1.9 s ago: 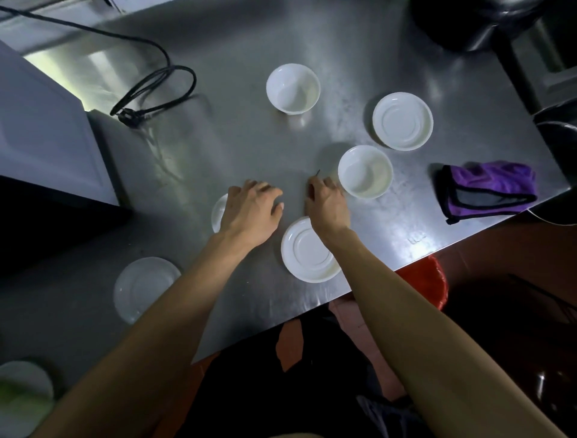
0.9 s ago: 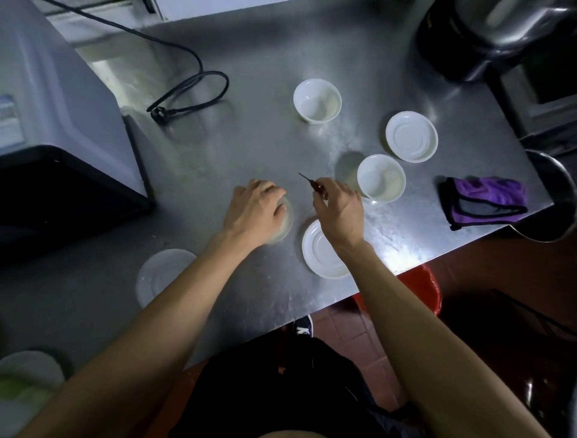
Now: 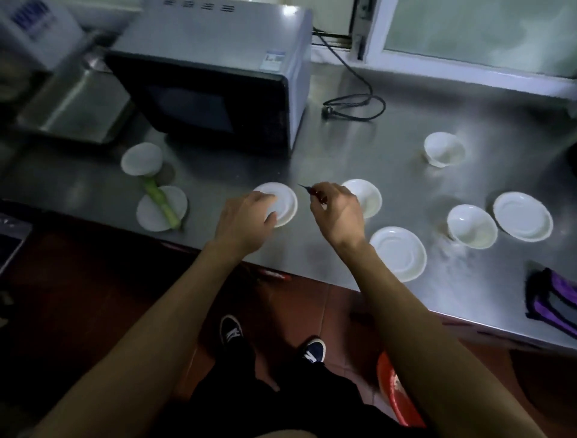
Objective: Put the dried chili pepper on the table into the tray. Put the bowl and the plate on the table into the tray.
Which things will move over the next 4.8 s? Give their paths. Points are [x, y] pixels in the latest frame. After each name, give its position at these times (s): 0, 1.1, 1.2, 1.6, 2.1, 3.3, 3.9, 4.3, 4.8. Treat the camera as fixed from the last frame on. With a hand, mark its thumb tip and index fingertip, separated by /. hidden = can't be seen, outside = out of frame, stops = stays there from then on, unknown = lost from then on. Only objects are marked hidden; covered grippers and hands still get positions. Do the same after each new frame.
dried red chili pepper: [312, 191] [5, 226] [4, 220] [8, 159] [53, 105] [92, 39] hidden hidden hidden
left hand: [270, 213]/[269, 199] outside outside outside [16, 132]/[22, 128] [75, 72]/[82, 71] [77, 78]/[86, 77] [69, 93]/[80, 89] [61, 152]/[76, 143]
right hand: [315, 195]/[314, 194] [7, 230]/[10, 230] [8, 223]/[7, 223] [10, 162]/[10, 162] [53, 106]/[56, 107] [91, 41]/[92, 42] [81, 48]/[86, 44] [75, 74]/[84, 68] [78, 157]/[92, 149]

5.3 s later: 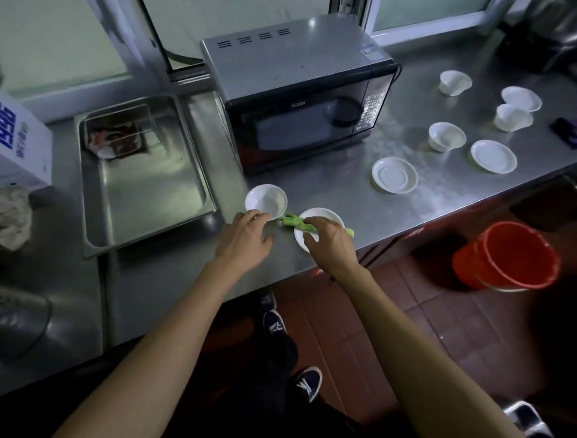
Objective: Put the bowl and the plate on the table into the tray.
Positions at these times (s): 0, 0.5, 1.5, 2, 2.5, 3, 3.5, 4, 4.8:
small white bowl: [446, 137] [446, 137] [446, 137] [446, 137] [446, 137] [446, 137] [446, 137] [442, 136] [421, 142]
small white bowl: [266, 202] [267, 200] [269, 204] [298, 177] [404, 175] [434, 161] [424, 135] [414, 137] [390, 154]
left hand: [270, 236]/[267, 218] [278, 217]/[276, 191] [277, 223]/[279, 184] [314, 196]/[307, 155] [423, 196]/[421, 156] [454, 179]/[451, 142] [444, 148]/[437, 116] [438, 144]/[423, 117] [418, 156]/[394, 131]
right hand: [308, 234]/[306, 222] [304, 207]/[301, 197] [329, 199]/[325, 190] [351, 184]/[350, 171] [460, 192]/[462, 178] [486, 178]/[489, 164] [461, 143]/[465, 126] [435, 144]/[435, 121] [422, 153]/[410, 128]

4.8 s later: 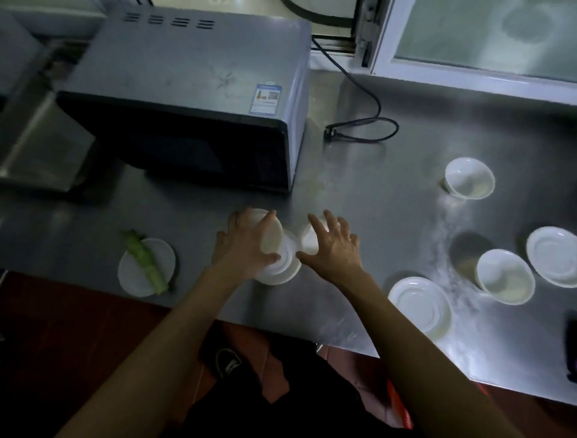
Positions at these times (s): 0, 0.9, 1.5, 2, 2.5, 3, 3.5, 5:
small white bowl: [320, 238] [76, 299] [14, 259] [16, 173] [27, 134] [46, 118] [55, 103] hidden
small white bowl: [260, 232] outside outside outside outside outside outside [58, 98]
left hand: [279, 255]/[271, 209] [36, 353]/outside outside outside outside [0, 127]/outside outside [67, 114]/[67, 87]
right hand: [297, 253]/[312, 214] [59, 331]/[58, 275] outside outside [2, 149]/[17, 113] [23, 131]/[38, 102] [32, 114]/[47, 91] [62, 106]/[73, 92]

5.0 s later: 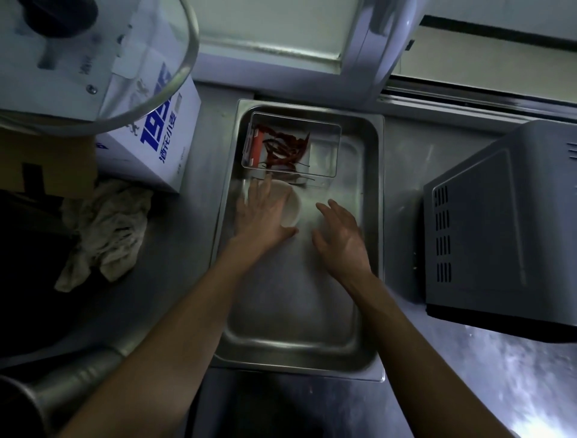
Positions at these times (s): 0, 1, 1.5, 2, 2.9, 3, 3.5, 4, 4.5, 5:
small white bowl: [276, 203] [276, 215] stops
left hand: [297, 231]/[287, 185] [389, 382]/[392, 331] outside outside outside outside outside outside outside outside
right hand: [316, 232]/[321, 205] [429, 404]/[445, 362] outside outside outside outside outside outside outside outside

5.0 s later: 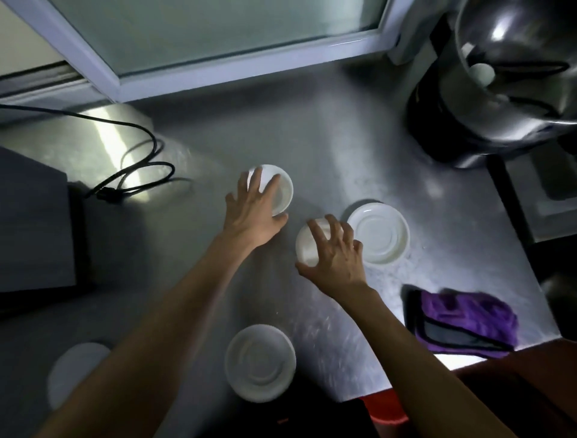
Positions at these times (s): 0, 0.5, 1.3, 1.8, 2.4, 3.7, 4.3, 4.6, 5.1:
small white bowl: [321, 244] [318, 231] [263, 257] [123, 386] outside outside outside outside outside
small white bowl: [270, 189] [270, 188] [193, 269] [47, 436] outside outside outside outside outside
left hand: [283, 216]/[275, 180] [286, 212]/[278, 167] [226, 283]/[197, 242] [91, 437]/[36, 404] outside outside outside outside outside
right hand: [295, 264]/[313, 220] [294, 248]/[311, 206] [243, 289]/[243, 235] [114, 427]/[87, 372] outside outside outside outside outside

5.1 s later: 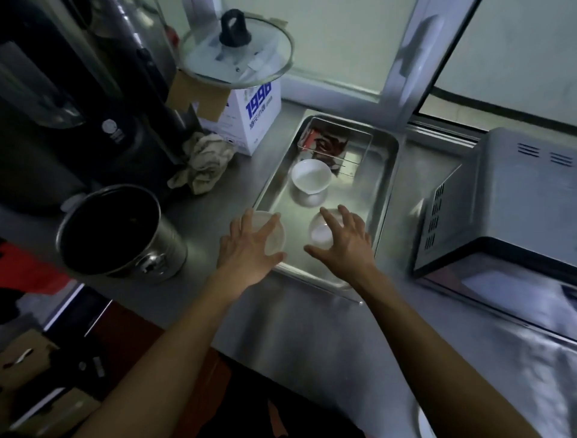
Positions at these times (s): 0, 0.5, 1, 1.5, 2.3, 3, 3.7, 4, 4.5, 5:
small white bowl: [330, 229] [315, 170] [308, 174] [313, 176] hidden hidden hidden hidden hidden hidden
small white bowl: [263, 234] [265, 180] [271, 170] [278, 163] [317, 174] [316, 175] [312, 177] [312, 177] [312, 177] hidden
left hand: [285, 251]/[277, 211] [282, 196]/[275, 162] [287, 185]/[278, 152] [295, 177]/[286, 145] [329, 193]/[333, 162] [327, 195]/[329, 163] [331, 212]/[334, 186] [355, 240]/[362, 218] [462, 376]/[479, 343] outside
right hand: [307, 247]/[325, 208] [296, 183]/[314, 152] [291, 183]/[306, 157] [298, 184]/[311, 164] [353, 192]/[351, 177] [339, 193]/[344, 177] [351, 215]/[361, 199] [379, 257]/[390, 243] [492, 420]/[512, 398] outside

